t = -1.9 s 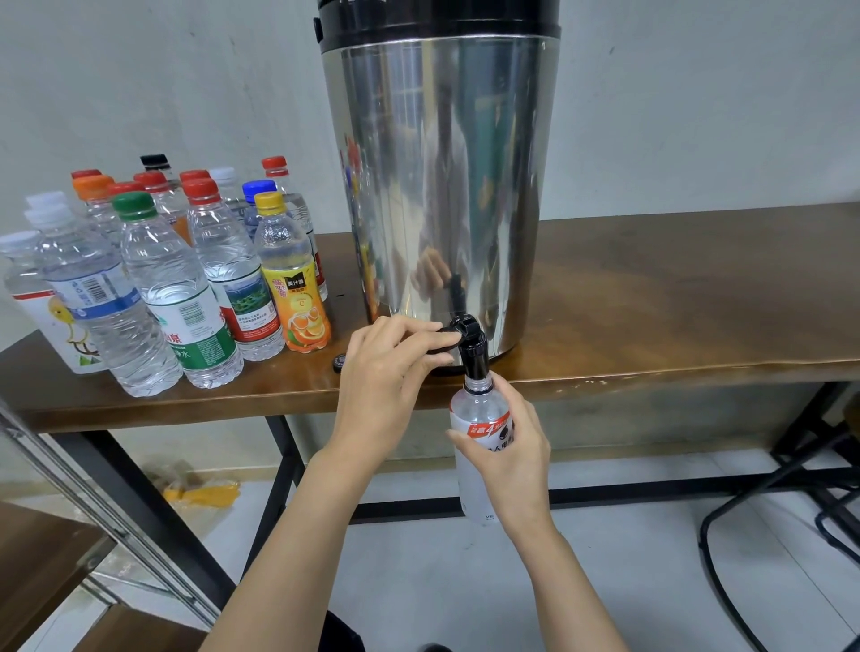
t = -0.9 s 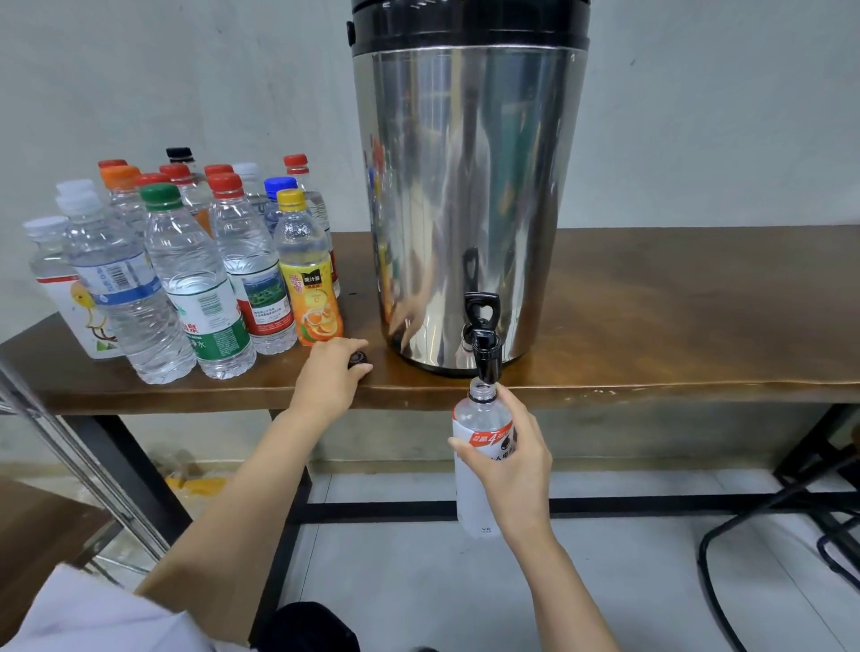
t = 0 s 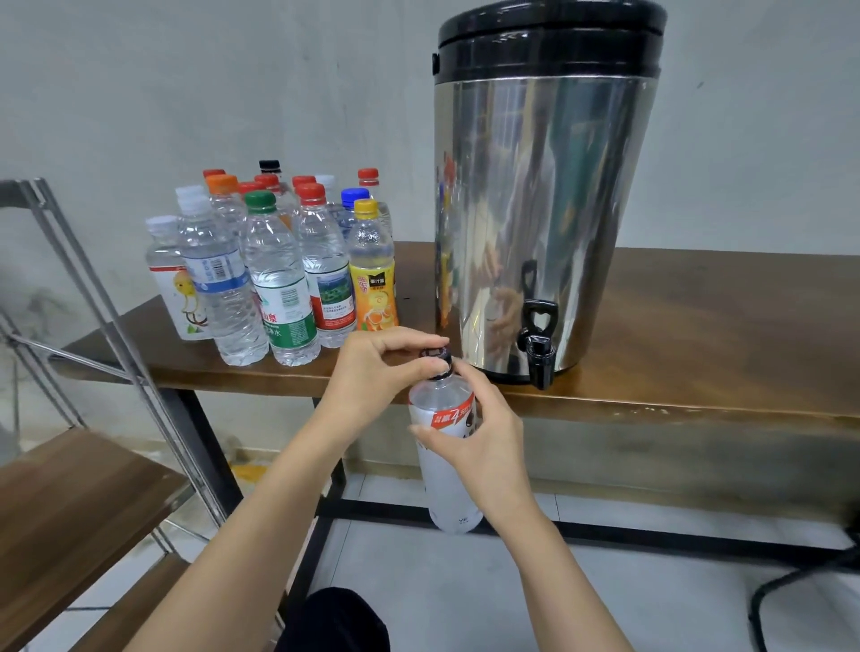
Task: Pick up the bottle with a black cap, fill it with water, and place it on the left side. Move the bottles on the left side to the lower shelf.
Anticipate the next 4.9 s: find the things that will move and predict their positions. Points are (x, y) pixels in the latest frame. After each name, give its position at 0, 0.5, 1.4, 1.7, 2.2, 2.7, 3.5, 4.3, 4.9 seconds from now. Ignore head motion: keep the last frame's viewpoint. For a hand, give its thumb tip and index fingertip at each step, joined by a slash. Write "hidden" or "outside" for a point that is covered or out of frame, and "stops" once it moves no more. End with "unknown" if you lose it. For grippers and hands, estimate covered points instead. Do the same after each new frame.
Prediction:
white-label bottle with black cap: (446, 448) (414, 436) (376, 381) (349, 357) (343, 299) stops
black bottle cap: (437, 359) (405, 339) (364, 286) (342, 260) (330, 220) (337, 217) stops
left hand: (442, 364)/(447, 338) (402, 320)/(418, 316) (366, 273)/(363, 246) (338, 247)/(338, 225) (230, 266)/(173, 247) (286, 316)/(200, 301) (275, 323)/(203, 300) (247, 253)/(211, 190) (238, 264)/(200, 194)
right hand: (410, 429)/(449, 359) (382, 418)/(415, 341) (339, 362)/(374, 283) (325, 341)/(351, 252) (312, 285)/(348, 217) (321, 300)/(374, 248) (318, 315)/(368, 255) (242, 245)/(250, 174) (230, 262)/(232, 181)

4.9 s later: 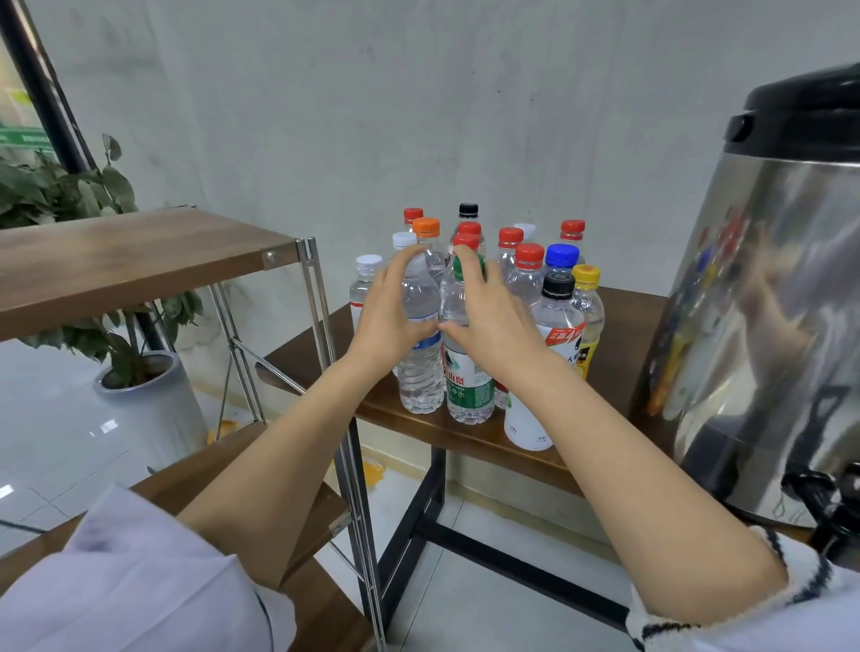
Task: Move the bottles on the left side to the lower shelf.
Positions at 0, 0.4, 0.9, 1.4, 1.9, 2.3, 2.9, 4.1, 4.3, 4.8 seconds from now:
clear bottle with blue label: (419, 337) (419, 342) (358, 402) (134, 532) (1, 580) (5, 549) outside outside stops
green-capped water bottle: (469, 345) (465, 348) (416, 390) (215, 494) (110, 518) (100, 504) (62, 475) stops
left hand: (442, 320)/(422, 248) (450, 332)/(419, 261) (386, 399)/(348, 312) (171, 503)/(97, 420) (25, 550)/outside (13, 522)/outside outside (124, 499)/(113, 449) (237, 453)/(226, 414) (510, 328)/(488, 274)
right hand: (440, 320)/(458, 240) (441, 333)/(459, 247) (391, 395)/(395, 300) (165, 503)/(153, 392) (58, 515)/(43, 427) (48, 509)/(40, 429) (19, 479)/(12, 402) (200, 501)/(169, 452) (320, 458)/(297, 408) (576, 307)/(566, 272)

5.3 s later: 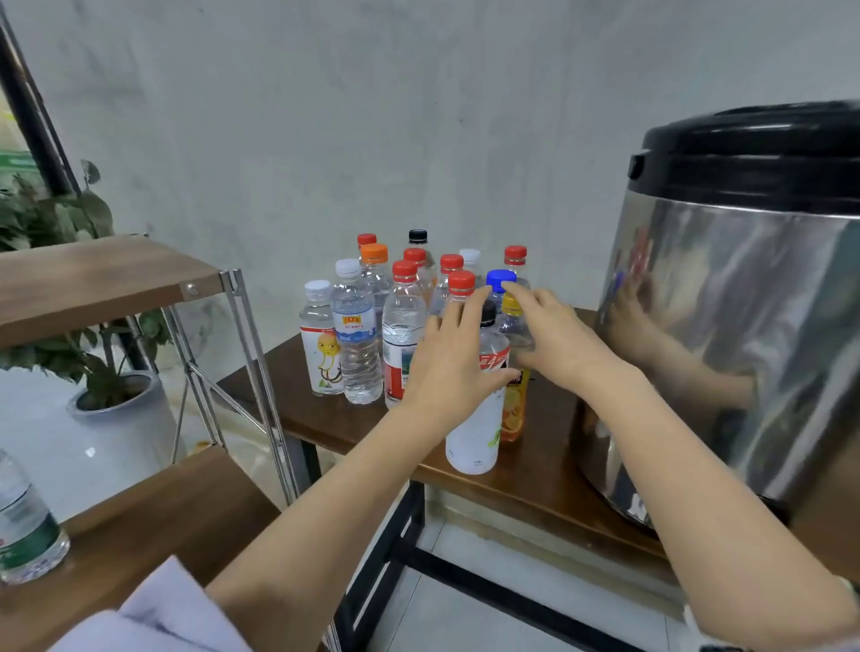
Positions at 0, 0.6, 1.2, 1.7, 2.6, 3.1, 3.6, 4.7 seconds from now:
white-label bottle with black cap: (478, 395) (477, 396) (377, 448) (137, 520) (71, 528) (97, 469) (108, 450) (94, 447)
black bottle cap: (485, 312) (478, 318) (362, 366) (94, 434) (34, 468) (68, 415) (81, 397) (73, 398)
yellow-capped orange juice bottle: (513, 371) (513, 377) (449, 413) (196, 504) (143, 499) (163, 443) (167, 427) (173, 425)
left hand: (519, 369)/(486, 283) (509, 381)/(479, 299) (413, 436)/(366, 337) (173, 500)/(90, 410) (97, 493)/(26, 453) (124, 448)/(60, 408) (133, 432)/(72, 390) (102, 490)/(91, 453)
right hand: (515, 357)/(502, 277) (491, 373)/(501, 291) (438, 419)/(430, 320) (186, 511)/(151, 404) (124, 498)/(107, 431) (155, 440)/(136, 383) (161, 422)/(142, 370) (157, 474)/(106, 452)

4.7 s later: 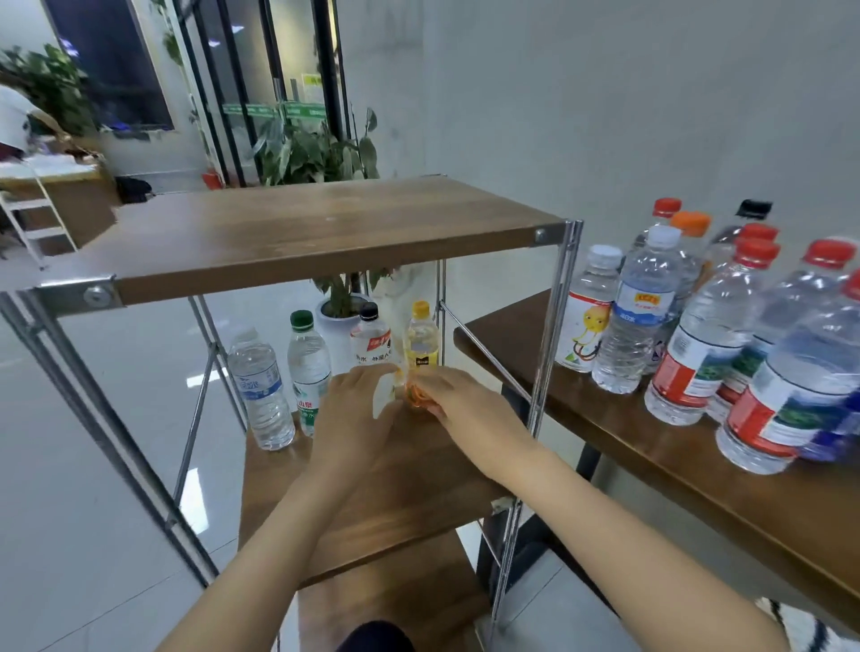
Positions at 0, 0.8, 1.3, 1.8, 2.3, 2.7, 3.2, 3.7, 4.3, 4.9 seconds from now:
red-capped water bottle: (709, 336) (709, 336) (711, 341) (709, 343) (716, 360) (587, 422) (374, 444) (289, 451) (275, 420) (269, 407)
red-capped water bottle: (800, 379) (800, 379) (811, 379) (808, 379) (809, 398) (714, 446) (452, 447) (357, 440) (320, 414) (311, 401)
left hand: (397, 397)/(392, 364) (788, 333)/(774, 284) (780, 288)/(769, 234) (771, 319)/(777, 234) (772, 350)/(774, 261) (641, 417)/(632, 313) (406, 421)/(369, 345) (311, 424)/(271, 367) (285, 395)/(250, 346) (280, 380)/(244, 336)
right hand: (437, 400)/(406, 367) (833, 326)/(843, 266) (810, 313)/outside (788, 341)/outside (781, 377)/(857, 290) (680, 434)/(755, 331) (423, 440)/(441, 356) (329, 431)/(342, 363) (293, 402)/(302, 344) (282, 394)/(295, 335)

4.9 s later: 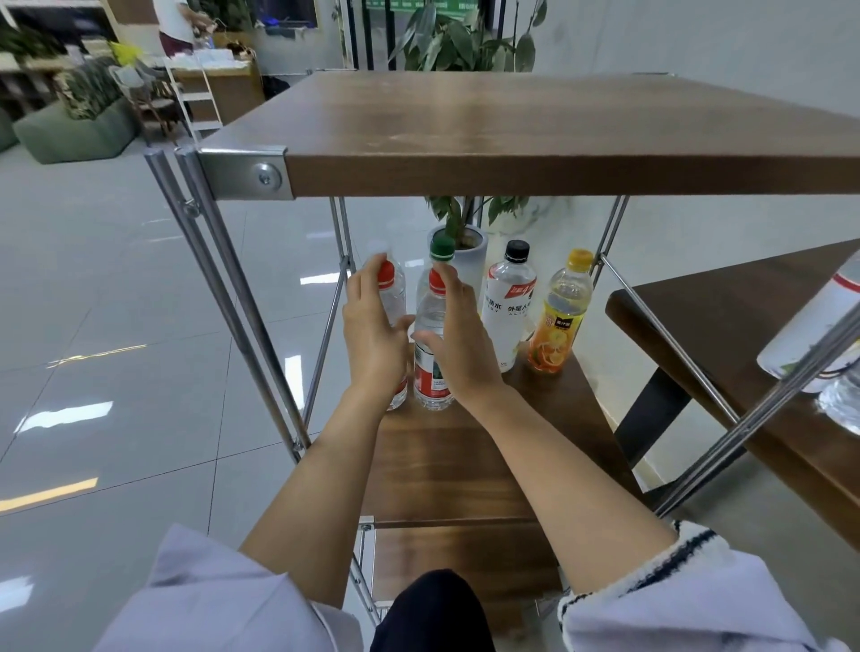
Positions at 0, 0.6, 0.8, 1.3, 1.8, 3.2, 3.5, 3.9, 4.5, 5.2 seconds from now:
white-capped bottle with blue and yellow label: outside outside outside outside outside outside outside outside (745, 516) (512, 404)
red-capped water bottle: outside outside outside outside outside outside outside outside outside (597, 430)
left hand: (410, 313)/(382, 256) (449, 354)/(423, 300) (521, 387)/(514, 347) outside outside outside outside outside (855, 524)/outside (550, 390)/(533, 318)
right hand: (410, 328)/(435, 265) (469, 363)/(476, 308) (539, 409)/(537, 356) outside outside outside outside outside outside (570, 407)/(609, 331)

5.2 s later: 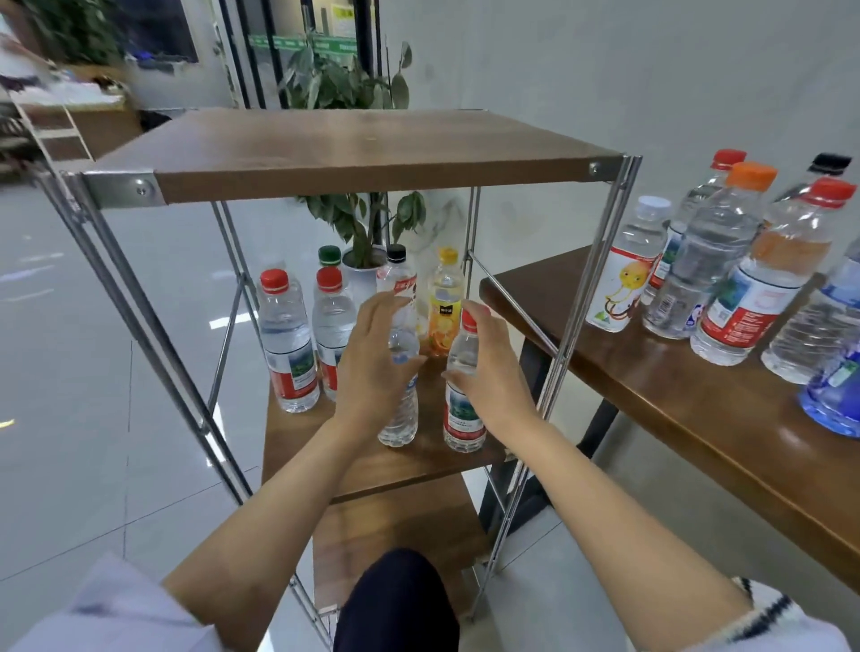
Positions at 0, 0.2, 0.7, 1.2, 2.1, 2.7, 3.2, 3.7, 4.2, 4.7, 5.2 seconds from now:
white-capped bottle with blue and yellow label: (399, 374) (405, 363) (406, 335) (410, 326) (409, 311) stops
red-capped water bottle: (465, 380) (460, 359) (451, 328) (451, 319) (461, 303) stops
red-capped water bottle: (766, 276) (766, 276) (766, 276) (766, 276) (766, 276) (766, 276) (766, 276) (766, 276) (766, 284) (775, 286) (801, 300)
blue bottle with blue cap: (838, 387) (838, 387) (838, 387) (838, 387) (838, 387) (838, 387) (838, 387) (838, 387) outside outside outside
left hand: (424, 355)/(402, 299) (427, 346)/(403, 294) (432, 319)/(409, 269) (435, 308)/(409, 264) (415, 305)/(411, 271) (507, 354)/(508, 351) (778, 320)/(768, 315) outside (846, 238)/(857, 164) (836, 269)/outside outside
right hand: (444, 367)/(458, 300) (440, 346)/(457, 286) (431, 320)/(448, 263) (436, 312)/(449, 255) (443, 322)/(447, 262) (532, 400)/(526, 377) outside outside outside outside outside

